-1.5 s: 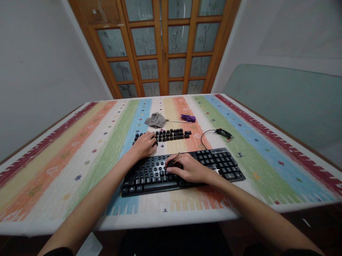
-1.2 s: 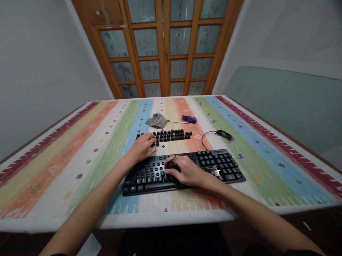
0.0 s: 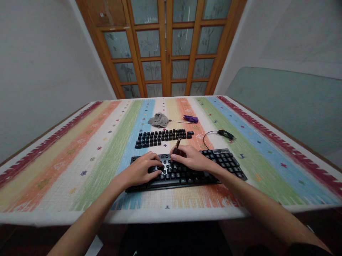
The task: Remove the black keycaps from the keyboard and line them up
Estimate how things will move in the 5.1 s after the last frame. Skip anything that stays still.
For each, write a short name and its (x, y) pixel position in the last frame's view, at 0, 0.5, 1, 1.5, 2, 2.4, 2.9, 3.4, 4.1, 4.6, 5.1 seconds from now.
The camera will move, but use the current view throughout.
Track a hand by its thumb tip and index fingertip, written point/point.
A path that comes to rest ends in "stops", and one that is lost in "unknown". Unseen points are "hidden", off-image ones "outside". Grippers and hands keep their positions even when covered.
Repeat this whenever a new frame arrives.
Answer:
black wire keycap puller: (176, 149) (182, 147) (183, 149) (182, 149) (182, 150) (181, 154) (176, 158) (170, 153) (179, 151) (181, 153) (184, 148)
black keycap: (160, 168) (164, 148) (163, 142) stops
black keycap: hidden hidden hidden hidden hidden hidden hidden (170, 170) (169, 160) (170, 158) (169, 150)
left hand: (161, 172)/(163, 169) (166, 153)/(167, 147) (166, 146)/(163, 144) (166, 148)/(165, 144) (165, 145)/(164, 143) (164, 144)/(163, 142) (160, 162)/(160, 160) (160, 162)/(160, 160) (172, 167)/(173, 153) (171, 161)/(172, 156) (169, 152)/(169, 149)
right hand: (170, 156)/(171, 158) (175, 156)/(175, 157) (176, 159)/(176, 159) (175, 160)/(175, 160) (175, 161)/(174, 161) (175, 164)/(174, 162) (170, 169)/(169, 166) (166, 163)/(169, 165) (175, 157)/(172, 156) (177, 158)/(173, 156) (178, 152)/(177, 151)

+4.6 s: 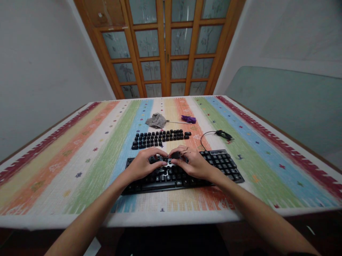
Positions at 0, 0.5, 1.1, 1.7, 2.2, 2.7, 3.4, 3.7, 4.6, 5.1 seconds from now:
black wire keycap puller: (176, 155) (180, 150) (180, 150) (177, 159) (177, 160) (174, 159) (174, 165) (171, 154) (177, 156) (179, 154)
black keycap: (165, 159) (164, 152) (164, 142) stops
black keycap: hidden hidden hidden hidden hidden hidden hidden (170, 172) (165, 162) (167, 161)
left hand: (166, 163)/(168, 158) (164, 154)/(164, 151) (165, 144)/(166, 143) (165, 145)/(165, 143) (164, 145)/(164, 143) (162, 163)/(163, 160) (162, 164)/(163, 159) (162, 164)/(163, 160) (167, 167)/(169, 154) (166, 165)/(168, 161)
right hand: (171, 160)/(168, 158) (173, 153)/(172, 153) (174, 155)/(173, 153) (173, 166)/(172, 163) (172, 168)/(171, 167) (169, 169)/(169, 168) (169, 173)/(170, 171) (166, 164)/(169, 166) (172, 160)/(169, 158) (173, 158)/(171, 158)

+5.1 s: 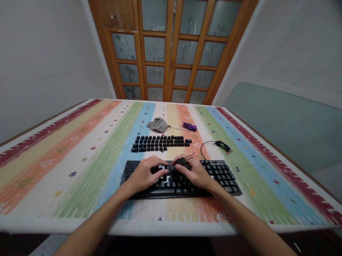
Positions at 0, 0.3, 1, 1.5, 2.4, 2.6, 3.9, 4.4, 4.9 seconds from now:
black wire keycap puller: (181, 161) (178, 164) (184, 156) (186, 158) (187, 164) (187, 167) (183, 155) (189, 158) (190, 158)
black keycap: (170, 168) (168, 166) (167, 148) (169, 147) stops
left hand: (167, 171)/(169, 167) (167, 170)/(169, 167) (169, 150)/(170, 149) (170, 150)/(170, 149) (167, 152)/(167, 151) (168, 167)/(168, 164) (168, 169)/(170, 164) (180, 177)/(182, 162) (177, 169)/(177, 165)
right hand: (175, 165)/(173, 165) (174, 169)/(172, 167) (180, 159)/(179, 160) (179, 161)/(179, 159) (181, 171)/(180, 169) (182, 176)/(179, 174) (176, 163)/(177, 169) (185, 163)/(182, 165) (184, 161)/(182, 163)

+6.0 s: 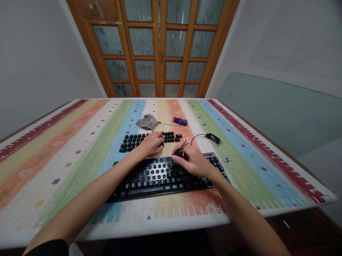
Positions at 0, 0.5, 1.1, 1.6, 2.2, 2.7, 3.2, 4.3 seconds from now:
black wire keycap puller: (180, 151) (180, 156) (178, 162) stops
right hand: (172, 157)/(172, 158) (174, 163)/(173, 162) (174, 172)/(172, 169) stops

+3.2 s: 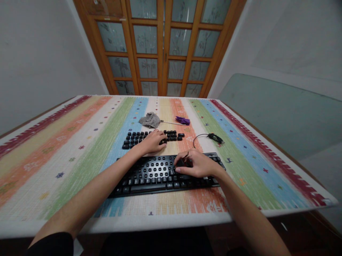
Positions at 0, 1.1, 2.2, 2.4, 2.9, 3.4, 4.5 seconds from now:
black wire keycap puller: (181, 161) (181, 162) (178, 166) (175, 167) (175, 158) (176, 151) (186, 153)
left hand: (165, 144)/(166, 140) (165, 144)/(166, 143) (166, 187)/(164, 174) (166, 187)/(165, 174) (165, 187)/(163, 174) (165, 183)/(163, 174) (173, 162)/(174, 161)
right hand: (177, 171)/(175, 168) (176, 171)/(175, 168) (172, 172)/(172, 172) (168, 172)/(171, 171) (169, 167)/(171, 169) (170, 158)/(173, 163) (183, 158)/(179, 156)

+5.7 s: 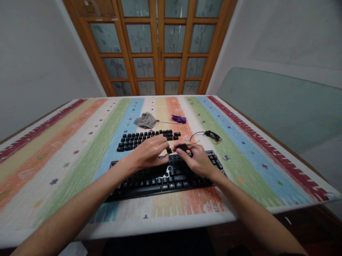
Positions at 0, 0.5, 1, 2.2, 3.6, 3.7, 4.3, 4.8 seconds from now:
black wire keycap puller: (182, 147) (186, 142) (183, 146) (184, 146) (180, 163) (180, 163) (177, 165) (180, 160)
black keycap: (169, 150) (170, 146) (169, 145) (164, 142) (162, 144) stops
left hand: (168, 152)/(168, 153) (168, 147)/(168, 147) (167, 147)/(168, 146) (163, 144)/(163, 144) (162, 173)/(164, 169) stops
right hand: (176, 150)/(173, 150) (180, 144)/(177, 144) (178, 147)/(175, 147) (179, 150)/(177, 148) (175, 171)/(174, 171) (174, 172)/(174, 172) (170, 174)/(170, 171) (174, 172)/(174, 167)

